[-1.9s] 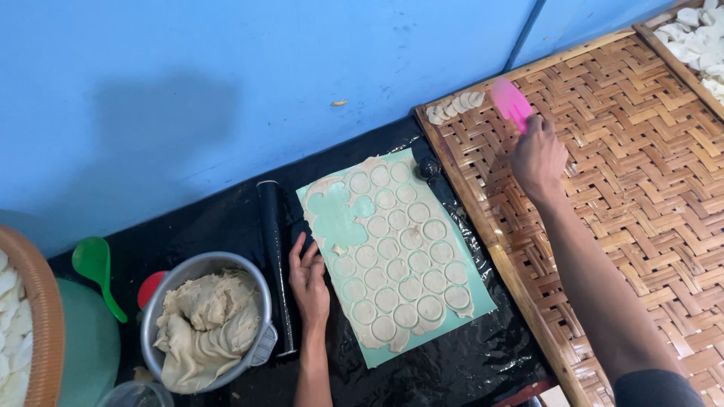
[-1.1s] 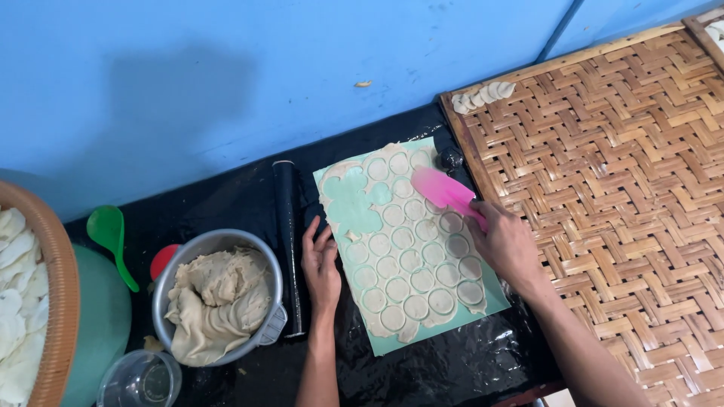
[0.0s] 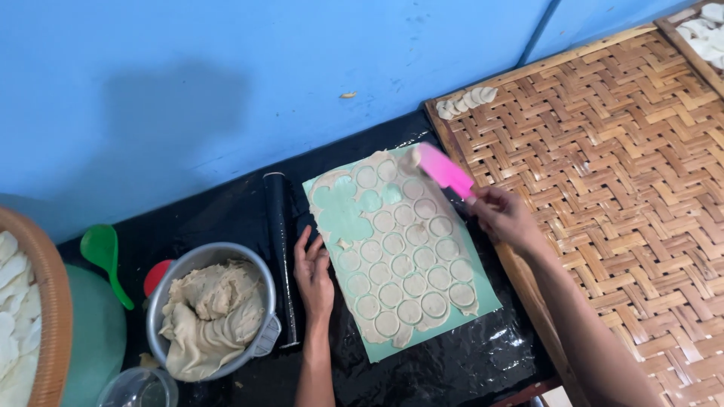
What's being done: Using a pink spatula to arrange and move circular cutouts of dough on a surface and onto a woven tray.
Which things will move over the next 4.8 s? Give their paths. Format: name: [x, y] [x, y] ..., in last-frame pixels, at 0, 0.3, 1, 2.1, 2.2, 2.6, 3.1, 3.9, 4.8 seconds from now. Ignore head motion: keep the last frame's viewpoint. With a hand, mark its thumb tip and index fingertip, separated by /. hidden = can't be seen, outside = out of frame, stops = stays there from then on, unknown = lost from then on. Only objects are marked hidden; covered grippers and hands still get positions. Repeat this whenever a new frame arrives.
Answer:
pink spatula: [446, 172] [528, 112] [536, 104] [409, 189] [408, 188] [404, 187] [398, 182] [537, 95] [510, 122]
round dough cutout: [415, 158] [505, 90] [498, 90] stops
round dough cutout: [366, 177] [366, 177] [366, 177] [366, 177] [366, 177] [366, 177] [371, 168] [512, 77] [505, 86]
right hand: [471, 202]/[469, 204] [536, 142]/[540, 142] [542, 129]/[552, 122] [431, 217]/[434, 204] [429, 216]/[433, 203] [424, 216]/[429, 203] [426, 213]/[422, 207] [543, 122]/[552, 119] [523, 157]/[532, 148]

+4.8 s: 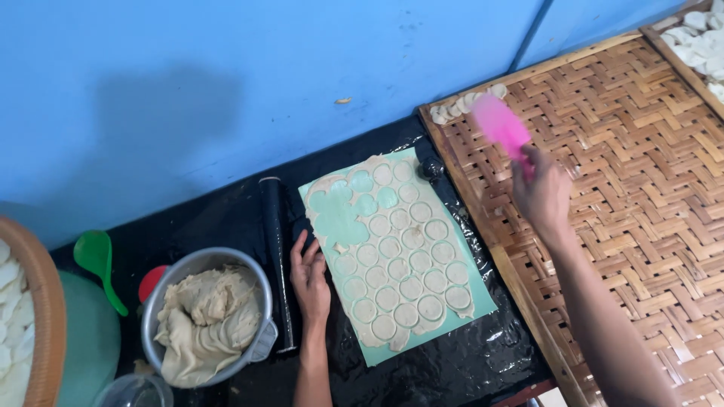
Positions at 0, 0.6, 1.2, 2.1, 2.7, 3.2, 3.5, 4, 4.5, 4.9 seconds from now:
pink spatula: [502, 127] [448, 200] [442, 203] [447, 187] [420, 188] [416, 186] [411, 186] [510, 116] [539, 98] [552, 97]
round dough cutout: [382, 174] [382, 174] [382, 174] [382, 174] [382, 174] [382, 177] [376, 173] [489, 97] [514, 82] [507, 87]
right hand: [516, 161]/[524, 152] [469, 228]/[475, 214] [464, 227]/[470, 214] [467, 214]/[475, 202] [441, 214]/[445, 202] [438, 212]/[441, 204] [443, 211]/[437, 210] [525, 147]/[521, 146] [546, 123]/[548, 126] [559, 127]/[572, 117]

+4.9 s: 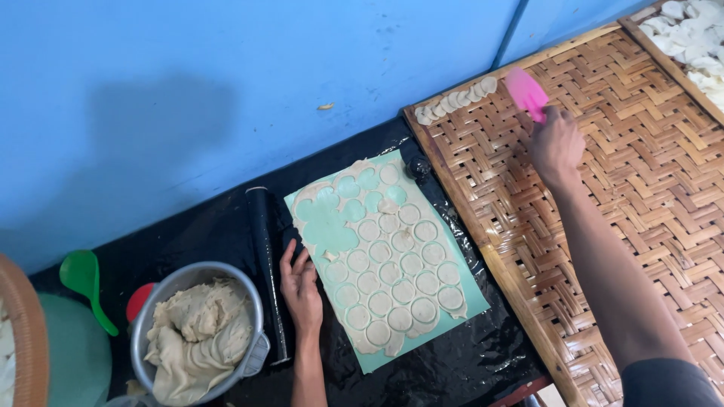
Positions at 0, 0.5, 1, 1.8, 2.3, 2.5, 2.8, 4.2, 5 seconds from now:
pink spatula: [527, 94] [435, 203] [422, 210] [424, 214] [387, 173] [370, 181] [371, 172] [394, 158] [412, 180]
right hand: [536, 123]/[547, 112] [461, 229]/[467, 216] [451, 231]/[454, 218] [451, 235]/[454, 223] [408, 207]/[417, 204] [395, 209]/[403, 205] [387, 210]/[397, 201] [406, 197]/[416, 188] [427, 205]/[440, 195]

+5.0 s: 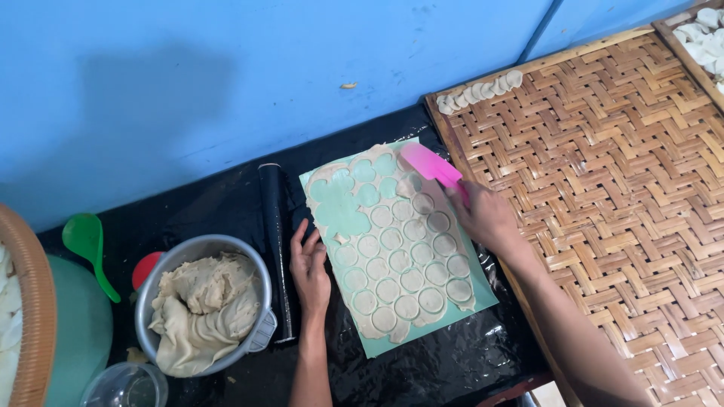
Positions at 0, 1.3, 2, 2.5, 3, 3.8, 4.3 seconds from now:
pink spatula: [433, 167] [425, 180] [484, 133] [552, 83] [564, 93] [460, 203] [463, 209]
round dough cutout: hidden [396, 164] [464, 106] [530, 65] [519, 75] stops
left hand: [320, 247]/[307, 221] [302, 244]/[312, 228] [304, 245]/[312, 230] [305, 242]/[314, 226] [313, 242]/[313, 225] [322, 253]/[306, 222] [321, 253]/[305, 222]
right hand: [447, 194]/[460, 186] [447, 205]/[450, 198] [501, 166]/[492, 168] [556, 108]/[554, 114] [567, 124]/[576, 124] [483, 234]/[486, 220] [484, 236]/[490, 231]

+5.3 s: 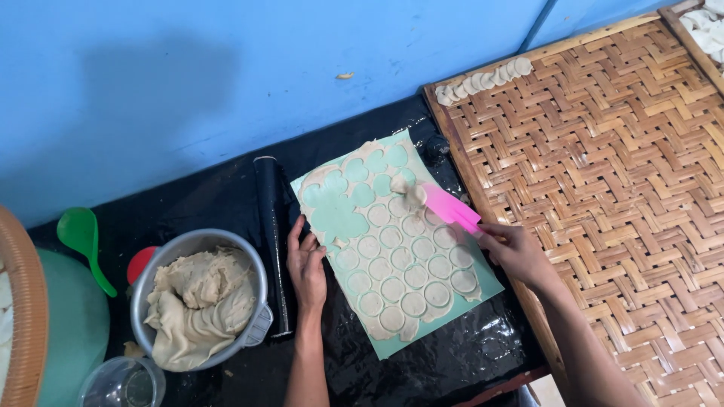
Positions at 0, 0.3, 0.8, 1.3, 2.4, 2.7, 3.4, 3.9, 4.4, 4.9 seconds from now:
pink spatula: [450, 209] [472, 168] [479, 122] [487, 136] [475, 222] [468, 227] [493, 133] [491, 116] [483, 173] [467, 224]
green sheet with rolled dough: [395, 242] [396, 242] [397, 244] [397, 238] [387, 237] [387, 238] [388, 238] [389, 238] [382, 230] [379, 220]
round dough cutout: [417, 196] [439, 149] [448, 105] stops
round dough cutout: [437, 214] [437, 214] [437, 214] [437, 214] [437, 214] [430, 215] [464, 112] [457, 101] stops
left hand: [319, 248]/[303, 217] [319, 247]/[303, 216] [321, 247]/[305, 216] [326, 249]/[314, 216] [314, 243]/[298, 215] [314, 243]/[298, 216] [315, 242]/[299, 216] [317, 240]/[301, 215] [310, 225]/[294, 200] [309, 212]/[304, 190]
right hand: [479, 238]/[477, 232] [496, 204]/[492, 196] [491, 148]/[500, 144] [504, 173]/[512, 163] [497, 252]/[505, 240] [493, 254]/[500, 242] [503, 166]/[508, 163] [500, 143]/[508, 137] [503, 207]/[510, 194] [492, 254]/[498, 241]

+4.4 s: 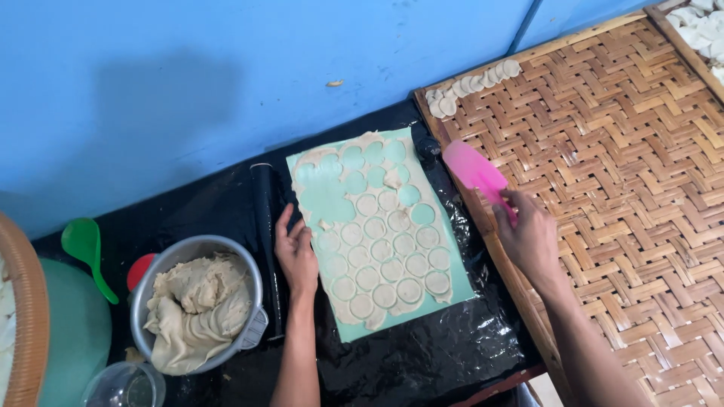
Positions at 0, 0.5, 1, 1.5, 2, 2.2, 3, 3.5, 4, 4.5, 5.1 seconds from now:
pink spatula: [477, 174] [463, 225] [466, 236] [465, 238] [465, 229] [487, 178] [496, 107] [433, 188] [448, 206] [444, 217] [434, 221]
round dough cutout: [428, 237] [428, 237] [428, 237] [428, 237] [426, 216] [451, 159] [459, 98] stops
left hand: [308, 230]/[292, 206] [307, 218]/[301, 196] [304, 220]/[303, 199] stops
right hand: [498, 207]/[505, 194] [488, 254]/[494, 241] [494, 260]/[500, 250] [496, 265]/[499, 252] [499, 257]/[494, 258] [509, 214]/[504, 215] [508, 132]/[516, 125] [463, 213]/[468, 200] [474, 233]/[482, 221] [469, 243]/[476, 231] [458, 240]/[467, 231]

